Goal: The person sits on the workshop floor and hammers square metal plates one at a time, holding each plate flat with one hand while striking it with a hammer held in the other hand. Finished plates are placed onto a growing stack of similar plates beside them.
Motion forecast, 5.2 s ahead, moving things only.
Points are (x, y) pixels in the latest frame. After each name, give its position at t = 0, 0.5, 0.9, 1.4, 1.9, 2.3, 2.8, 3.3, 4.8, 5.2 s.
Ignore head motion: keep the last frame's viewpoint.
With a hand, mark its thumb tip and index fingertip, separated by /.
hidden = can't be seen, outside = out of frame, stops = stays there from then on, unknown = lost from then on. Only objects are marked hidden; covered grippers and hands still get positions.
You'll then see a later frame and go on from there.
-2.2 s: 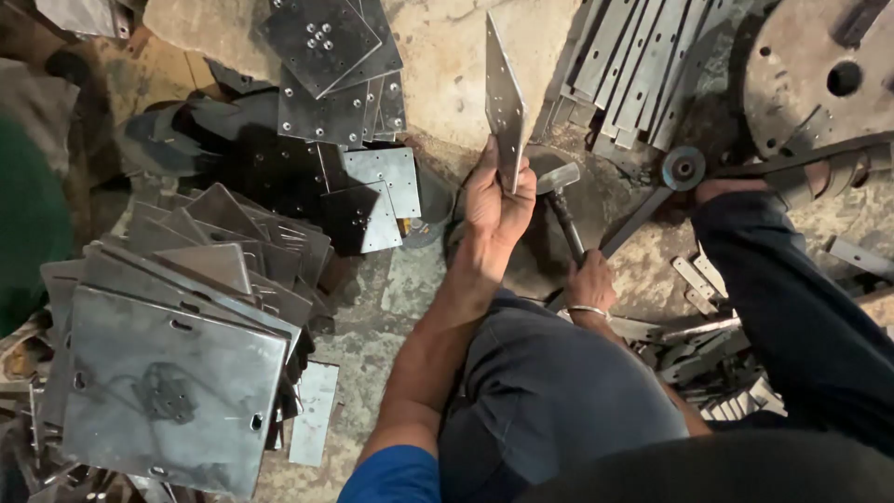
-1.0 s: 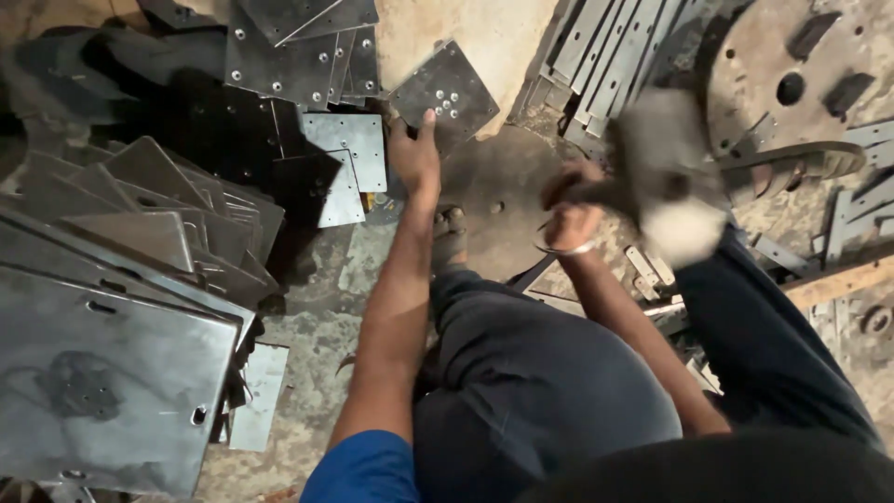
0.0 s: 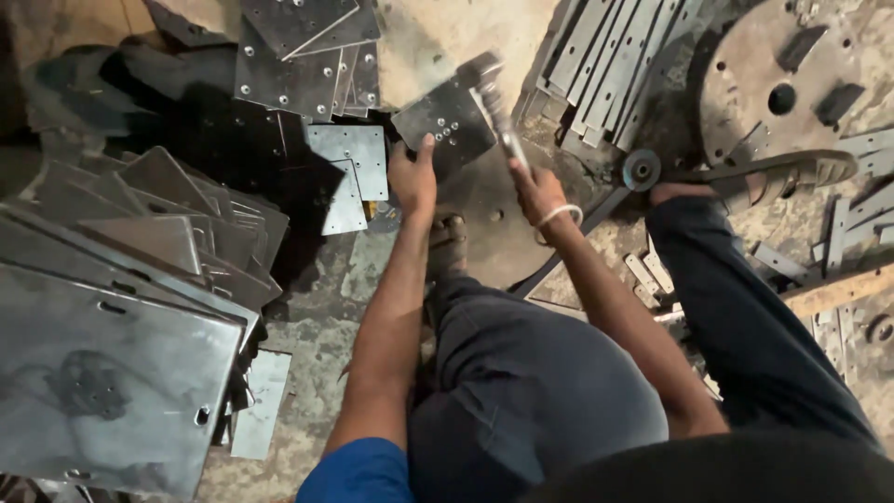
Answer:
hammer: (496, 115) (537, 195) (542, 202) (537, 202) (541, 198) (671, 200) (574, 159) (541, 211) (564, 229) (564, 229)
square drilled metal plate: (444, 129) (447, 106) (461, 96) (470, 91) (430, 110) (435, 118) (431, 116) (434, 122) (499, 199) (528, 169)
left hand: (429, 138)/(421, 136) (412, 133)/(431, 140) (448, 127)/(469, 149) (453, 124)/(477, 144) (417, 128)/(407, 133) (437, 129)/(412, 132) (435, 130)/(410, 133) (405, 143)/(407, 134) (498, 170)/(535, 183) (440, 183)/(458, 180)
right hand: (513, 162)/(520, 190) (534, 239)/(537, 263) (538, 242)/(540, 262) (532, 243)/(538, 257) (544, 242)/(537, 263) (581, 211)/(570, 179) (544, 194)/(538, 193) (541, 254)/(560, 264) (543, 151)/(554, 131) (566, 150)/(581, 159)

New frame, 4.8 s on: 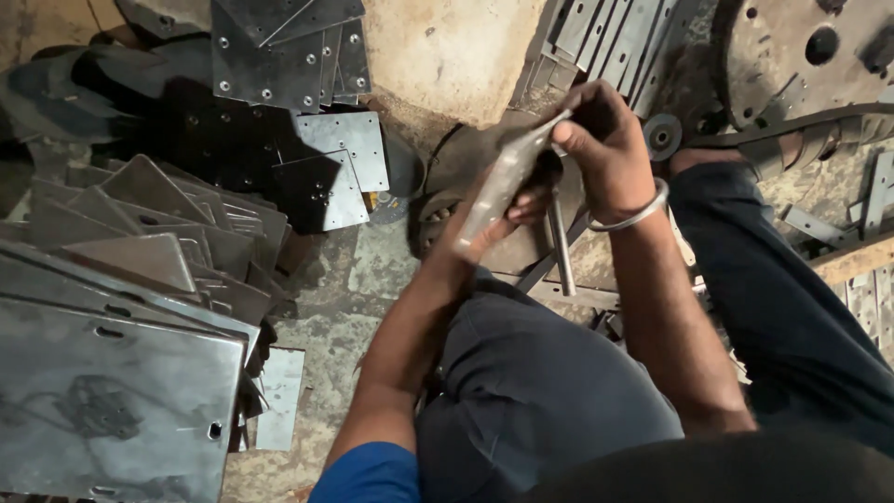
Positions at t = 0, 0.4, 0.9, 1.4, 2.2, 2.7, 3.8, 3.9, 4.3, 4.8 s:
hammer: (557, 224) (557, 224) (557, 224) (557, 224) (557, 224) (567, 174) (560, 167) (560, 165) (557, 169) (549, 176)
square drilled metal plate: (508, 182) (540, 147) (503, 111) (482, 102) hidden hidden hidden hidden hidden hidden
square drilled metal plate: (265, 11) (265, 11) (265, 11) (265, 11) (265, 11) outside outside outside (336, 13) (499, 140)
left hand: (506, 147)/(548, 160) (445, 156)/(465, 150) (468, 124)/(516, 120) (463, 129)/(505, 131) (372, 94)/(367, 88) outside unknown
right hand: (556, 129)/(569, 103) (583, 123)/(601, 133) (490, 210)/(511, 108) (462, 175)/(498, 90) outside (547, 211)/(569, 199) (545, 203)/(567, 197) (546, 202)/(567, 196) (543, 202)/(566, 192) (537, 195)/(566, 187)

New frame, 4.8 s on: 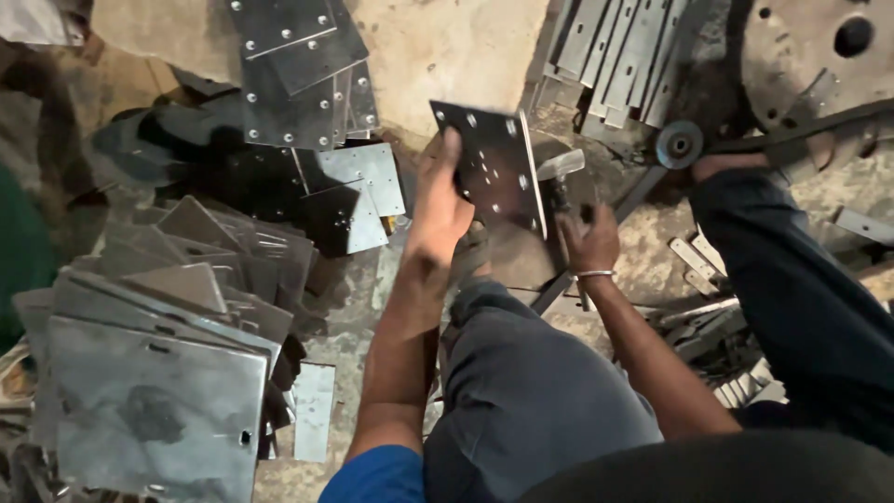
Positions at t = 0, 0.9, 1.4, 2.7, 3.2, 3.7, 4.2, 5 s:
hammer: (563, 200) (568, 169) (568, 169) (558, 187) (570, 172) (501, 101) (555, 56) (570, 206)
square drilled metal plate: (489, 168) (522, 159) (558, 128) (433, 121) (432, 114) (435, 116) (433, 117) (460, 109)
left hand: (451, 133)/(467, 120) (508, 152)/(528, 163) (542, 149)/(540, 106) (437, 147)/(436, 135) (441, 127)/(444, 125) (447, 128)/(448, 126) (440, 130)/(448, 131) (444, 148)/(462, 146)
right hand: (556, 219)/(587, 211) (537, 227)/(557, 207) (575, 166)/(591, 171) (539, 164)/(563, 145) (551, 222)/(561, 232) (507, 149)/(523, 159) (542, 115)/(541, 152) (537, 225)/(578, 192)

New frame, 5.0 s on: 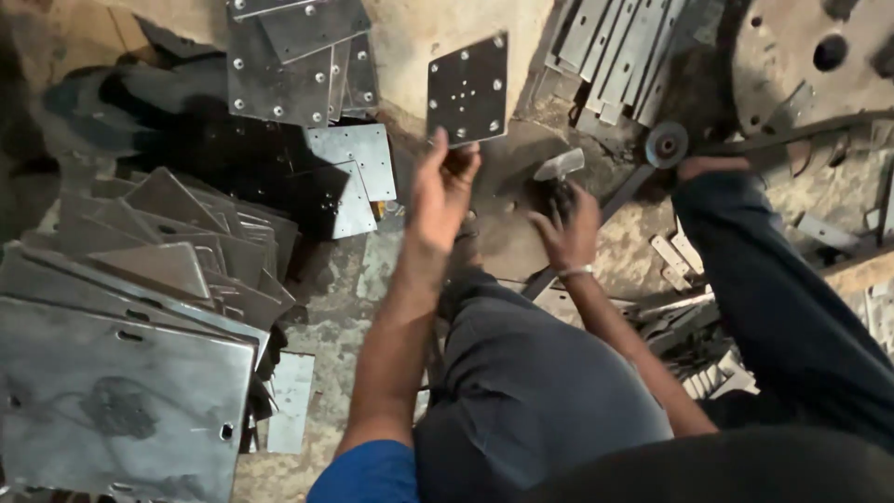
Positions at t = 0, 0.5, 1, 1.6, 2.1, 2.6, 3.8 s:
hammer: (562, 196) (581, 170) (581, 170) (581, 170) (581, 170) hidden (551, 110)
square drilled metal plate: (467, 92) (473, 94) (493, 109) (484, 163) (485, 141) (498, 134) (438, 102)
left hand: (437, 133)/(455, 131) (474, 157)/(498, 150) (454, 149)/(470, 161) (441, 127)/(444, 84) (459, 106)/(487, 152) (441, 104)/(465, 114) (427, 115)/(422, 111)
right hand: (529, 214)/(568, 182) (472, 112)/(503, 97) (490, 141)/(510, 145) (484, 160)/(517, 169) (478, 190)/(490, 136) (511, 145)/(527, 138) (523, 141)/(524, 152)

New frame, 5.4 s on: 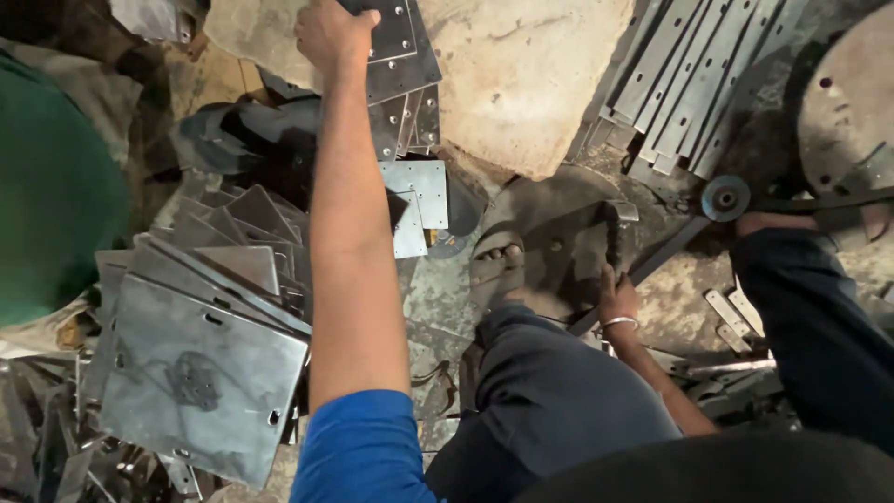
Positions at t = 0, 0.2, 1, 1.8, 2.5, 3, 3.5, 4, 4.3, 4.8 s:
hammer: (615, 242) (616, 241) (613, 245) (613, 245) (613, 154) (566, 132) (536, 116) (632, 251) stops
square drilled metal plate: (374, 22) (399, 34) (540, 100) (504, 131) (498, 127) (498, 129) (502, 132) (519, 91) (526, 85) (529, 81)
right hand: (605, 266)/(617, 273) (606, 265)/(609, 275) (603, 266)/(609, 275) (605, 267)/(615, 272) (597, 209)/(590, 219) (543, 165)/(549, 166) (550, 154)/(552, 181) (619, 271)/(611, 294) (615, 276)/(611, 291) (613, 270)/(608, 286)

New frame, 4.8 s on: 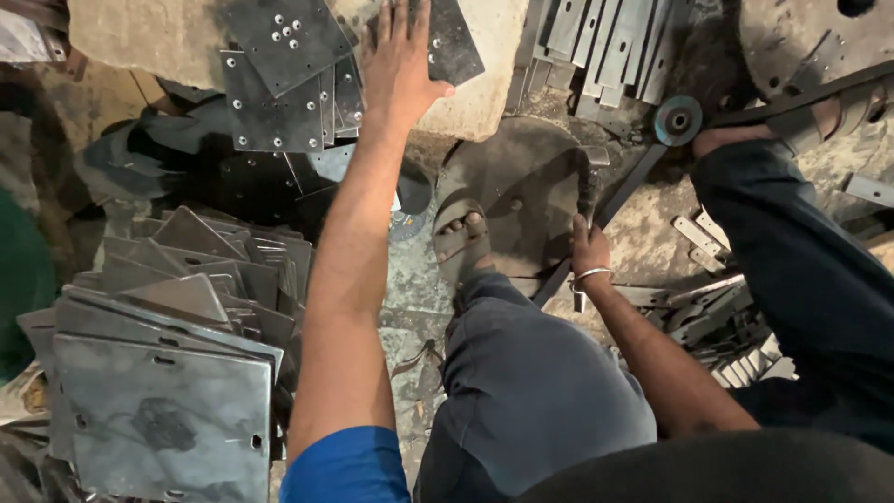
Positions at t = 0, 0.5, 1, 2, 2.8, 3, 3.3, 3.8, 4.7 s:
hammer: (587, 193) (584, 191) (525, 124) (586, 152) (548, 165) (575, 188) (574, 192) stops
square drilled metal plate: (430, 42) (425, 93) (427, 135) (429, 129) (434, 142) (440, 117) (441, 90) (431, 93) (415, 79)
left hand: (450, 93)/outside (458, 125)/(394, 62) (399, 139)/(380, 149) (416, 134)/(403, 134) (414, 156)/(430, 147) (425, 145)/(447, 150) (428, 130)/(455, 146) (424, 131)/(449, 139) (419, 91)/(433, 78)
right hand: (576, 218)/(576, 234) (574, 217)/(573, 234) (530, 181)/(534, 187) (507, 183)/(512, 156) (548, 203)/(552, 222) (569, 222)/(576, 239) (569, 224)/(584, 230) stops

